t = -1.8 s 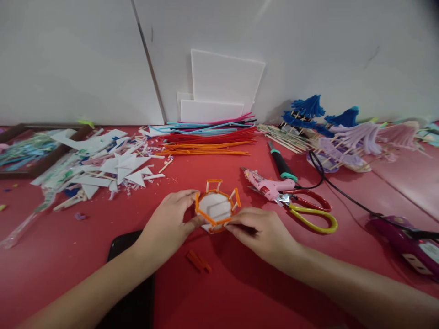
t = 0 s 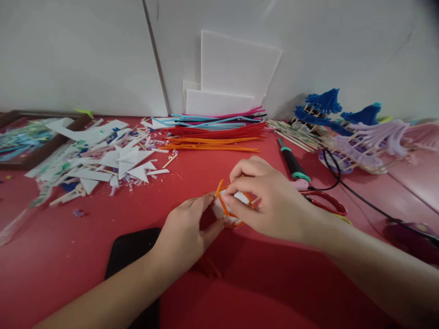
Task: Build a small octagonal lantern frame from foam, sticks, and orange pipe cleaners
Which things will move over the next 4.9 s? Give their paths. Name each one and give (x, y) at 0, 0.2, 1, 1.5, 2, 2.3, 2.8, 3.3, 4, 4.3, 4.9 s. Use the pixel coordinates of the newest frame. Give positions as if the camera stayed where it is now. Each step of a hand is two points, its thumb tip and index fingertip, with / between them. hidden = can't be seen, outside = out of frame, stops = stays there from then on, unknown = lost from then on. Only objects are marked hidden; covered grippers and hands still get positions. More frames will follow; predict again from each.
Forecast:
right hand: (228, 196)/(228, 204) (227, 200)/(228, 209) (229, 203)/(231, 213) (229, 203)/(233, 213) (229, 198)/(225, 201) (237, 197)/(226, 207) (240, 192)/(228, 201) (239, 199)/(226, 208) (261, 189)/(244, 184) (280, 201)/(262, 195) (253, 205)/(237, 198)

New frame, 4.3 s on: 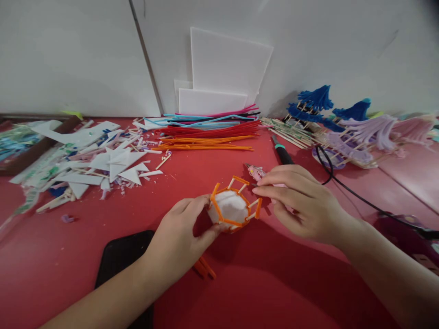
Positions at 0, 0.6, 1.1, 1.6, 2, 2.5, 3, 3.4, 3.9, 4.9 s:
octagonal lantern frame: (233, 205) (230, 208) (227, 208) (228, 207) (229, 206) (230, 207) (229, 205) (227, 204) (234, 210) (235, 216)
right hand: (273, 199)/(254, 194) (245, 205)/(229, 198) (231, 209)/(214, 209) (232, 207)/(216, 208) (241, 223)/(224, 223) (240, 225)/(223, 225) (236, 227)/(224, 225) (230, 224)/(221, 236) (246, 198)/(247, 209) (214, 201)/(218, 209)

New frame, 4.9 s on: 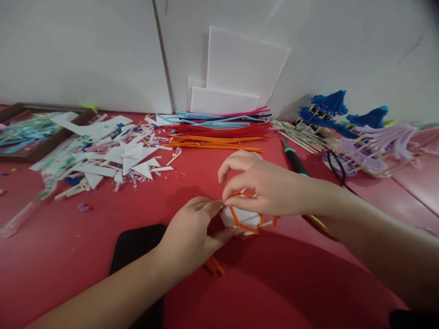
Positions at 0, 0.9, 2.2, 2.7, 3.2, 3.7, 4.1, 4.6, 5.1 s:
octagonal lantern frame: (246, 215) (246, 211) (247, 211) (246, 209) (240, 207) (229, 206) (217, 205) (227, 191) (230, 192)
left hand: (231, 228)/(227, 207) (232, 227)/(227, 207) (232, 228)/(226, 206) (231, 227)/(224, 206) (216, 210)/(223, 189) (204, 189)/(206, 181) (240, 267)/(234, 272) (219, 218)/(214, 220) (221, 212)/(210, 190)
right hand: (227, 199)/(230, 207) (251, 180)/(244, 188) (302, 122)/(309, 161) (232, 139)/(249, 158) (245, 162)/(230, 161) (259, 206)/(247, 178) (236, 218)/(234, 194) (249, 223)/(235, 213) (255, 207)/(246, 196)

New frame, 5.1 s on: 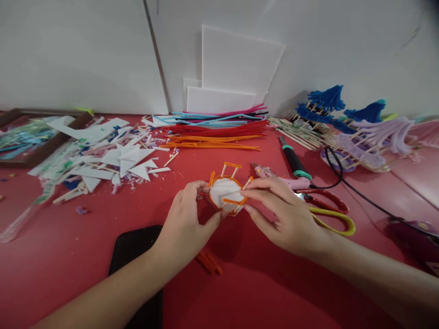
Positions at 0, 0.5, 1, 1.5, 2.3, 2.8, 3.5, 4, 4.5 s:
octagonal lantern frame: (227, 192) (228, 194) (228, 194) (235, 197) stops
pink hot glue gun: (281, 181) (281, 181) (280, 184) (286, 192) (311, 223) (317, 225) (319, 238) (318, 227) (315, 227)
left hand: (218, 211)/(207, 190) (219, 210)/(213, 202) (216, 211)/(213, 197) (220, 213)/(221, 195) (219, 213)/(223, 193) (219, 214)/(223, 191) (220, 212)/(220, 189) (218, 213)/(223, 189) (217, 213)/(226, 190)
right hand: (251, 206)/(242, 195) (269, 223)/(260, 222) (302, 187)/(281, 168) unknown

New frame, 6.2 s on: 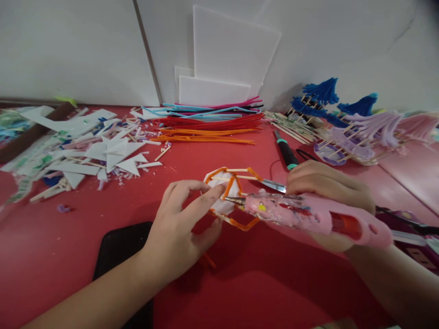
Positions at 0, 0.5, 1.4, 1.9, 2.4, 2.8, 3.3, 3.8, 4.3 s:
octagonal lantern frame: (228, 196) (228, 196) (221, 187) (218, 188) (219, 188) (219, 187) (216, 183) stops
pink hot glue gun: (310, 216) (307, 213) (284, 161) (275, 177) stops
left hand: (211, 213)/(225, 189) (211, 212)/(224, 189) (210, 204)/(202, 187) (209, 202)/(199, 190) (209, 206)/(199, 191) (208, 204)/(200, 184) (208, 202)/(202, 182) (208, 203)/(202, 180) (208, 200)/(204, 177)
right hand: (297, 209)/(293, 202) (296, 203)/(291, 202) (297, 172)/(287, 155) (266, 215)/(257, 214) (230, 252)/(223, 257) (234, 269)/(209, 257) (246, 186)/(239, 183) (240, 182)/(235, 181) (240, 183)/(238, 181)

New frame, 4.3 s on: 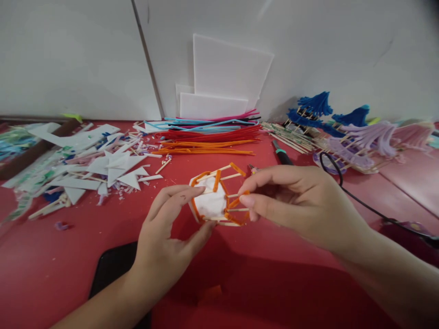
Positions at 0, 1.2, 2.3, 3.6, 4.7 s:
short orange pipe cleaner piece: (246, 196) (237, 210) (235, 211) (235, 212) (230, 210)
left hand: (210, 215)/(206, 192) (209, 214)/(207, 195) (209, 215)/(213, 197) (208, 216)/(216, 199) (211, 219)/(212, 194)
right hand: (242, 199)/(240, 196) (237, 207)/(238, 215) (239, 210)/(238, 219) (238, 210)/(241, 222) (250, 207)/(229, 214)

